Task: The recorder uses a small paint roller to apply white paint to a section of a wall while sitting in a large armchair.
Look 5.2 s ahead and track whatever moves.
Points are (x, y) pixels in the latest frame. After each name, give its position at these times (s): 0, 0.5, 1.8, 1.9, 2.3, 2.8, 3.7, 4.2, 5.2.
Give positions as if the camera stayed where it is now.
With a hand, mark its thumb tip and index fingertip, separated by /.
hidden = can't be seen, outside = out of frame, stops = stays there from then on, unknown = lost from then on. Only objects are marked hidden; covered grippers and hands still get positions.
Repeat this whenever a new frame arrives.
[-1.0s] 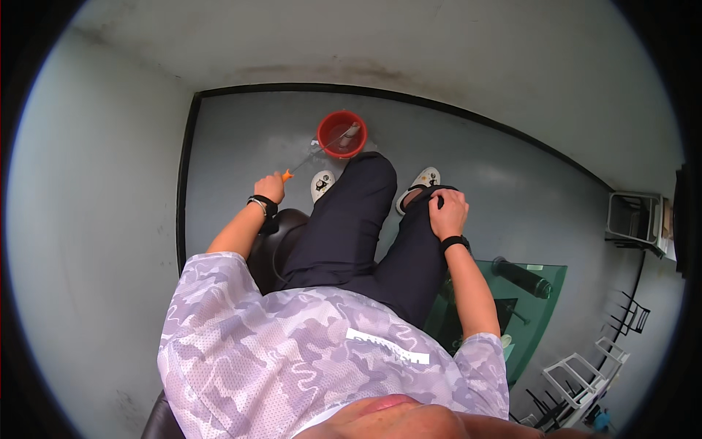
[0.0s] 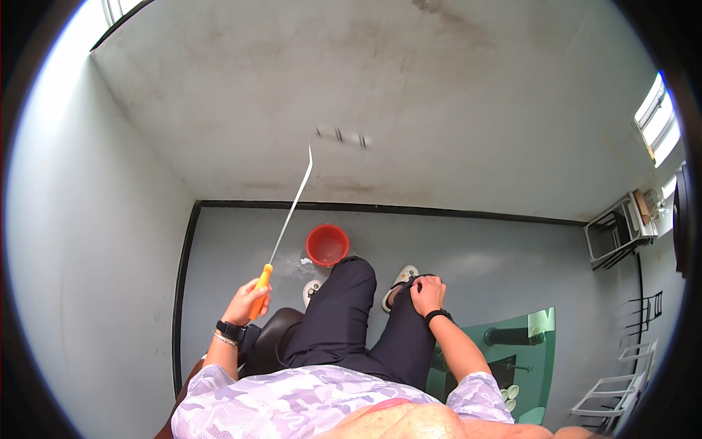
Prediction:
small paint roller with orange handle: (290, 214) (323, 93) (321, 107) (303, 144) (279, 110) (259, 121) (292, 235) (300, 261) (231, 148)
left hand: (266, 286)/(270, 292) (318, 164)/(320, 174) (316, 179)/(321, 191) (305, 206)/(310, 217) (285, 182)/(294, 192) (270, 192)/(282, 201) (266, 275)/(259, 282) (277, 275)/(274, 275) (240, 221)/(250, 231)
right hand: (415, 285)/(417, 285) (424, 288)/(424, 288) (430, 290)/(429, 291) stops

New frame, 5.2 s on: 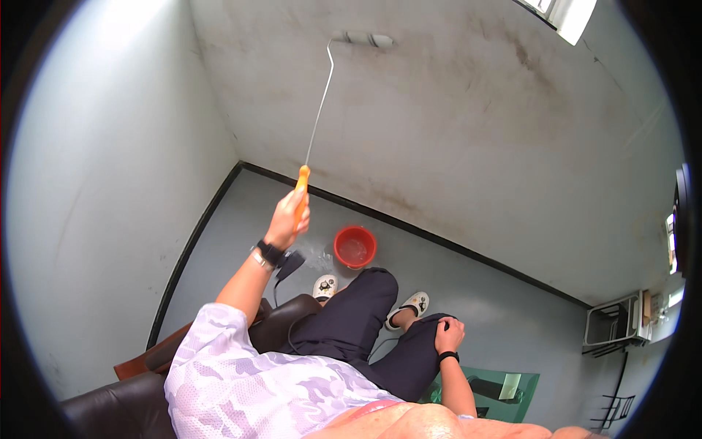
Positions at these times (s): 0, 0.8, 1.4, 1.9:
small paint roller with orange handle: (317, 123) (320, 74) (294, 78) (312, 92)
left hand: (301, 195)/(306, 208) (318, 134)/(330, 147) (304, 119)/(318, 136) (313, 153)/(321, 171)

